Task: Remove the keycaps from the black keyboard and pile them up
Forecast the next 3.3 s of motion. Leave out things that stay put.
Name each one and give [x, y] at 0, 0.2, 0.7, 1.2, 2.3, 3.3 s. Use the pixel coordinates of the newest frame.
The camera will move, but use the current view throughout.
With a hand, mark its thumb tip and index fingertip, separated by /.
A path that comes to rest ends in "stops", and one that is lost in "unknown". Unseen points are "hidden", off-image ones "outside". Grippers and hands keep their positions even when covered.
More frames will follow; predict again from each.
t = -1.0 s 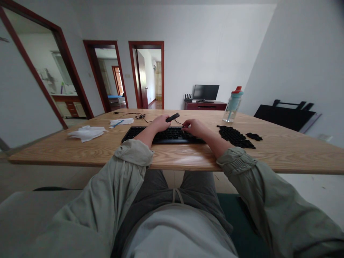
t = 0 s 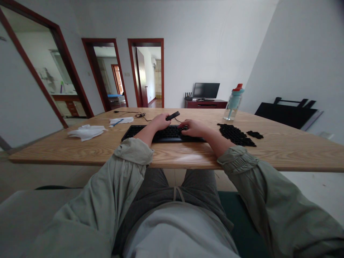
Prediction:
right hand: [183, 132]/[178, 129] [181, 132]/[179, 132] [185, 130]/[183, 130] [186, 131]/[181, 128] [184, 133]/[184, 131] [187, 124]/[187, 123]

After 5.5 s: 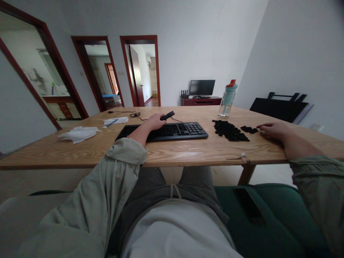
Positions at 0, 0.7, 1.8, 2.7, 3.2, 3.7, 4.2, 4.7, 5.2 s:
black keycap prying tool: [167, 116] [171, 118] [202, 111] [203, 114] [202, 113] [200, 112] stops
right hand: [263, 128]/[259, 129] [168, 119]/[169, 117] [203, 101]/[205, 109] [203, 104]/[206, 110] [201, 102]/[205, 110] [200, 102]/[204, 109] [194, 112]/[197, 114] [191, 120]/[192, 119] [192, 118]/[194, 120]

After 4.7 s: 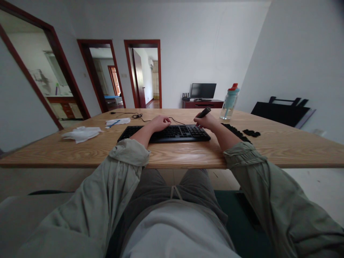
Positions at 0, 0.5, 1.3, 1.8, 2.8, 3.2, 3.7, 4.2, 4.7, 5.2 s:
left hand: [169, 124]/[170, 124] [169, 124]/[170, 124] [170, 124]/[170, 124] [170, 124]/[170, 124] [170, 125]/[171, 125] [174, 124]/[175, 124] [190, 126]/[190, 128] stops

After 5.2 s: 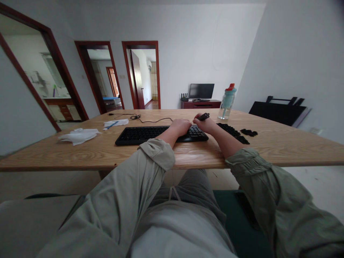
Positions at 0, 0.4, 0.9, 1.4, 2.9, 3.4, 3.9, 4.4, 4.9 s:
left hand: [188, 127]/[188, 128] [189, 126]/[188, 128] [189, 126]/[188, 127] [189, 127]/[189, 128] [177, 123]/[178, 123] [176, 123]/[177, 123] [177, 124]/[177, 124] stops

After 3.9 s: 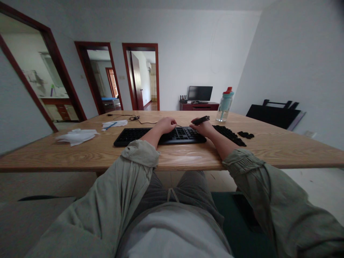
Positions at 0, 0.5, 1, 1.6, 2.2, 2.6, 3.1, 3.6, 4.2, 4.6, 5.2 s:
black keycap prying tool: [200, 120] [198, 120] [197, 117] [195, 115] [192, 114] [194, 115] [195, 114] [200, 110] [200, 111] [200, 114] [201, 114]
left hand: [176, 125]/[176, 125] [176, 126]/[176, 127] [177, 126]/[177, 127] [175, 128]/[178, 128] [175, 128]/[178, 129] [176, 128]/[178, 129] [175, 128]/[178, 129] [180, 128]/[180, 126] [188, 128]/[187, 127] [184, 126]/[185, 125] [182, 126]/[184, 126]
right hand: [191, 125]/[191, 123] [190, 126]/[190, 123] [188, 125]/[189, 125] [190, 126]/[190, 127] [188, 125]/[189, 126] [190, 125]/[191, 127] [190, 125]/[191, 127] [189, 121]/[190, 124] [186, 119]/[189, 124] stops

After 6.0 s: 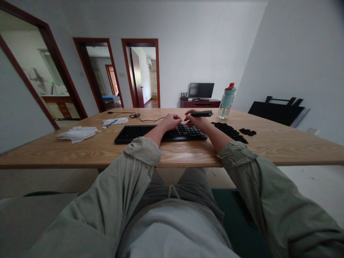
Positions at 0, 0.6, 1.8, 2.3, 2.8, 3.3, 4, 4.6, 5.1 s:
black keycap prying tool: [201, 114] [193, 120] [268, 125] [253, 125] [251, 102] [224, 120] [219, 118] [218, 127] [215, 129]
right hand: [185, 117]/[185, 115] [182, 119]/[180, 117] [244, 119]/[252, 120] [256, 136]/[261, 136] [224, 101]/[216, 110] [202, 123]/[203, 126] [205, 131]/[205, 129] [207, 132]/[207, 132] [206, 134]/[206, 134]

